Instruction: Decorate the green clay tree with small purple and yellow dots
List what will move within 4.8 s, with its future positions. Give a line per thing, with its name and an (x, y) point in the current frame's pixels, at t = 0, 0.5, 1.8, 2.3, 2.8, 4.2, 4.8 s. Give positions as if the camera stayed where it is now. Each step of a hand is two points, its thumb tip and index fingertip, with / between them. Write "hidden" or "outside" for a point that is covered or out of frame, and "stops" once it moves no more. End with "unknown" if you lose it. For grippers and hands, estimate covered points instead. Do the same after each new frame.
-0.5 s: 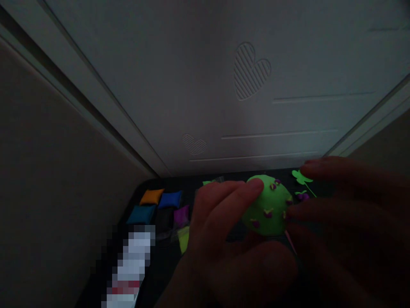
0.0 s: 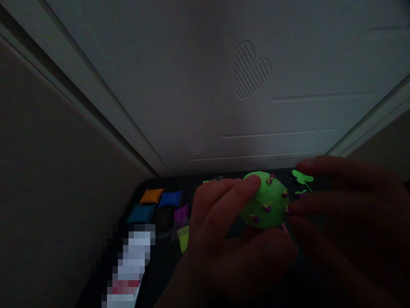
green clay tree: hidden (263, 198) (261, 190) (261, 190) (261, 190) (264, 214) (261, 199)
small purple and yellow clay dot: (287, 209) (279, 208) hidden hidden hidden (275, 236) (269, 215)
right hand: (295, 220)/(294, 207) (294, 226)/(289, 209) (273, 196)/(277, 183) (273, 193)/(274, 183) (273, 194)/(272, 184) (291, 207)/(268, 183) (257, 219)/(234, 181)

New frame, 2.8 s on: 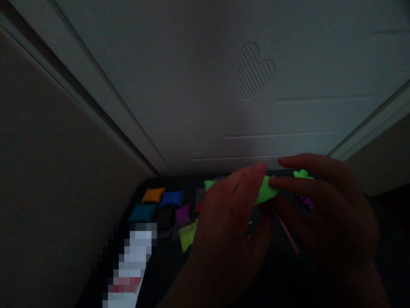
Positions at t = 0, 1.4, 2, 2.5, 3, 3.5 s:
green clay tree: (266, 190) (269, 213) (266, 199) (275, 197) (268, 199) (265, 207)
small purple and yellow clay dot: hidden (280, 235) (274, 215) (279, 219) hidden hidden
right hand: (277, 194)/(277, 185) (296, 207)/(272, 183) (262, 218)/(240, 181) (270, 213)/(256, 185) (267, 213)/(262, 197) (271, 211)/(270, 204)

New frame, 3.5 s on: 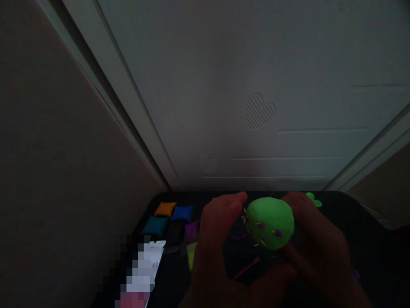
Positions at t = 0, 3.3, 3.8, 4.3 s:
green clay tree: (270, 223) (251, 186) stops
left hand: (286, 264)/(240, 202) (253, 197)/(253, 195) unknown
right hand: (275, 227)/(273, 220) (346, 281)/(337, 276) (345, 280)/(338, 275) (342, 278)/(335, 271)

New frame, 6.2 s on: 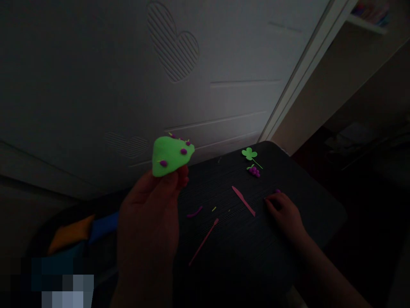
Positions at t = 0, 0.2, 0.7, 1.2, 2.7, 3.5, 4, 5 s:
green clay tree: (170, 156) (170, 156) (172, 157) hidden (195, 165) (207, 192) (216, 184) (214, 184)
small purple and yellow clay dot: (265, 199) (265, 200) (265, 200) (270, 195) hidden (249, 181) hidden hidden
right hand: (268, 202)/(267, 201) (267, 202)/(266, 201) (266, 202)/(265, 201) (271, 204)/(268, 197) (262, 216)/(259, 216) (261, 196)/(256, 180) (236, 191)/(228, 177) (230, 188)/(222, 181)

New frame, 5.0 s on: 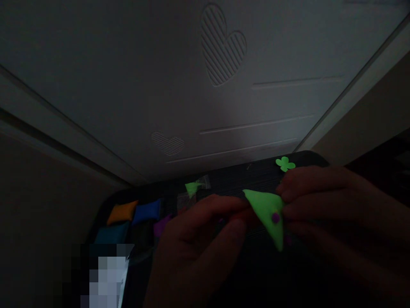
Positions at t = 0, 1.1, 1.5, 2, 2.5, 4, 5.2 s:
green clay tree: (268, 214) (270, 215) (263, 205) (255, 183) (260, 193) (270, 205) (251, 195)
small purple and yellow clay dot: hidden hidden (277, 205) (272, 180) (278, 185) (291, 195) (253, 191)
left hand: (244, 213)/(253, 206) (248, 212)/(253, 204) (244, 205)/(245, 197) (246, 203)/(235, 188) (262, 212)/(246, 195) (275, 219)/(272, 203) (248, 202)/(243, 188)
right hand: (296, 230)/(286, 219) (297, 229)/(293, 219) (308, 227)/(304, 202) (270, 208)/(290, 181) (274, 202)/(301, 197) (282, 209)/(291, 202) (296, 212)/(306, 183)

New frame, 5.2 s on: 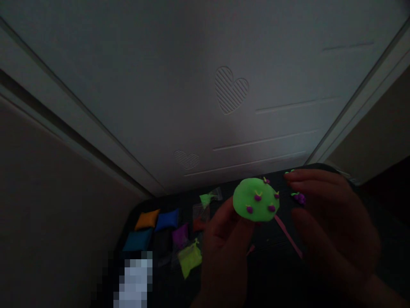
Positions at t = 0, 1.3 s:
green clay tree: (256, 199) (277, 219)
small purple and yellow clay dot: (258, 197) (288, 221)
left hand: (253, 205)/(250, 194) (264, 215)/(274, 210)
right hand: (292, 213)/(293, 188) (309, 235)/(299, 213)

